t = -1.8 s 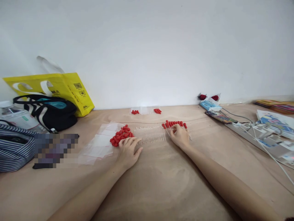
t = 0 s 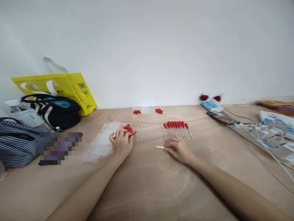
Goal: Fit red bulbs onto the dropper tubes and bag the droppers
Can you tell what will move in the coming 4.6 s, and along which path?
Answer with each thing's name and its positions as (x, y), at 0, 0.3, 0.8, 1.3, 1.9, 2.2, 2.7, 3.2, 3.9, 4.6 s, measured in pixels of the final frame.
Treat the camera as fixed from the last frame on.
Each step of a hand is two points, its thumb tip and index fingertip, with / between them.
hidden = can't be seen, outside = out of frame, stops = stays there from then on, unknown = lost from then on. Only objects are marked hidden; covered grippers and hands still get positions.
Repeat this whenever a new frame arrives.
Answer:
red rubber bulb: (133, 134) (144, 148) (148, 152) (148, 147) (148, 153) (148, 155) (148, 154) (164, 123) stops
clear dropper tube: (161, 147) (161, 150) (161, 151) (157, 148) (157, 153) (156, 154) (156, 153) (169, 131) hidden hidden
red rubber bulb: hidden (134, 133) (134, 133) (134, 133) (134, 133) (134, 133) (134, 133) (134, 133) (134, 133) (141, 141)
left hand: (131, 136)/(132, 136) (139, 147)/(141, 147) (148, 153)/(150, 152) (149, 148)/(150, 149) (150, 153)/(151, 155) (151, 155)/(151, 157) (151, 153)/(151, 155) (138, 143)/(138, 138) (131, 137)/(129, 136) (138, 143)/(139, 143)
right hand: (165, 149)/(167, 150) (167, 151)/(165, 149) (165, 151)/(164, 152) (162, 151)/(161, 153) (161, 153)/(160, 156) (160, 154)/(158, 157) (159, 153)/(157, 155) (171, 133)/(170, 135) (166, 132)/(168, 134) (165, 140)/(167, 141)

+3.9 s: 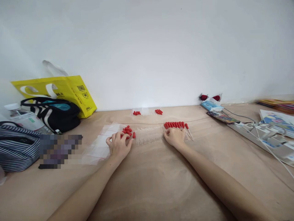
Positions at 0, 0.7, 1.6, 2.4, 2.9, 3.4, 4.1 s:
red rubber bulb: (134, 135) (141, 142) (149, 152) (146, 151) (147, 153) stops
clear dropper tube: hidden (161, 138) (159, 149) (155, 152) stops
left hand: (131, 139)/(129, 138) (138, 145)/(139, 144) (151, 152)/(152, 153) (149, 152)/(150, 154) (150, 153)/(151, 156) (150, 154)/(151, 155) (151, 157)/(153, 156)
right hand: (166, 133)/(168, 135) (166, 141)/(167, 142) (164, 150)/(164, 152) (160, 154)/(159, 157) (160, 153)/(158, 156) (159, 153)/(158, 156) (160, 155)/(158, 154)

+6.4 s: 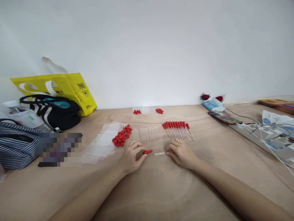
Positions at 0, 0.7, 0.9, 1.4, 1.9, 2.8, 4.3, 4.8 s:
red rubber bulb: (148, 152) (149, 149) (150, 149) (148, 149) (149, 155) (161, 125) (164, 126) (164, 126)
clear dropper tube: (160, 153) (159, 150) (158, 149) (155, 151) (157, 154) (167, 131) hidden (167, 134)
left hand: (146, 154)/(147, 151) (148, 150)/(152, 149) (148, 150)/(152, 149) (149, 150)/(151, 149) (152, 154)/(154, 156) (138, 146)/(138, 134) (126, 136)/(126, 137) (146, 151)/(147, 152)
right hand: (167, 153)/(168, 152) (165, 151)/(162, 152) (164, 149)/(162, 151) (160, 155)/(158, 156) (161, 154)/(158, 156) (170, 135)/(168, 132) (161, 133)/(164, 137) (165, 150)/(167, 150)

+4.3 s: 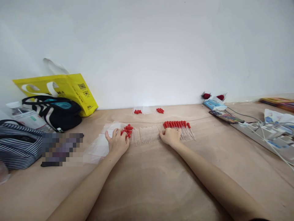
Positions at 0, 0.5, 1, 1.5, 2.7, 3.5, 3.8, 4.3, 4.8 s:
red rubber bulb: hidden (149, 151) (153, 153) (154, 151) (152, 157) (161, 126) (163, 124) (159, 126) (159, 126)
clear dropper tube: hidden (160, 149) (160, 152) (159, 151) (159, 156) (165, 133) hidden hidden hidden
red rubber bulb: hidden hidden hidden hidden hidden hidden hidden (127, 141) (139, 140)
left hand: (127, 136)/(127, 137) (147, 151)/(148, 152) (152, 155)/(155, 152) (151, 151)/(154, 151) (153, 157)/(155, 159) (138, 142)/(138, 135) (136, 144)/(129, 140) (130, 141)/(126, 141) (137, 143)/(137, 142)
right hand: (162, 133)/(165, 137) (166, 149)/(168, 150) (165, 153)/(162, 152) (165, 152)/(164, 153) (163, 157)/(159, 158) (166, 136)/(165, 138) (164, 128)/(166, 131) stops

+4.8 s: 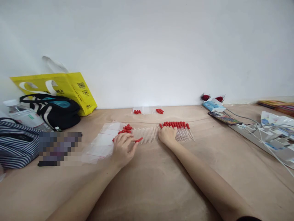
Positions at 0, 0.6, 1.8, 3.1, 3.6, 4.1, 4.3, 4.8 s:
red rubber bulb: (138, 141) (148, 152) (148, 150) (150, 155) (151, 155) (161, 124) (161, 126) (163, 127)
clear dropper tube: hidden (159, 153) (156, 152) (157, 154) (158, 154) (166, 131) hidden hidden
left hand: (136, 143)/(136, 142) (149, 154)/(150, 149) (151, 151)/(152, 152) (153, 158)/(155, 153) (150, 154)/(154, 155) (139, 147)/(140, 137) (138, 147)/(139, 140) (135, 144)/(134, 143)
right hand: (162, 130)/(164, 131) (164, 153)/(163, 150) (162, 156)/(161, 158) (162, 154)/(158, 154) (163, 153)/(160, 154) (167, 132)/(166, 135) (165, 132)/(166, 133) (164, 133)/(166, 134)

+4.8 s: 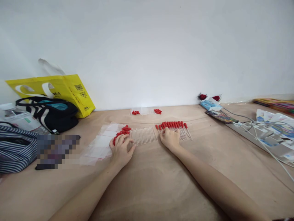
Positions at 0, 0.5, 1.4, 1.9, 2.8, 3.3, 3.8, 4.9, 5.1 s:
red rubber bulb: hidden (114, 136) (132, 144) (145, 150) (148, 152) (150, 153) (149, 154) (149, 157) (147, 153)
clear dropper tube: hidden hidden hidden (160, 147) (158, 155) (156, 153) (155, 155) (154, 156) (153, 154)
left hand: (134, 145)/(133, 143) (119, 134)/(117, 133) (131, 139)/(130, 141) (147, 154)/(147, 148) (147, 153)/(151, 151) (149, 153)/(152, 152) (148, 154)/(152, 155) (149, 156)/(152, 158) (146, 152)/(149, 150)
right hand: (162, 133)/(165, 134) (157, 134)/(159, 137) (162, 135)/(161, 136) (168, 144)/(170, 145) (163, 154)/(160, 154) (162, 154)/(160, 156) (162, 156)/(158, 158) (157, 156)/(155, 158) (156, 155)/(156, 156)

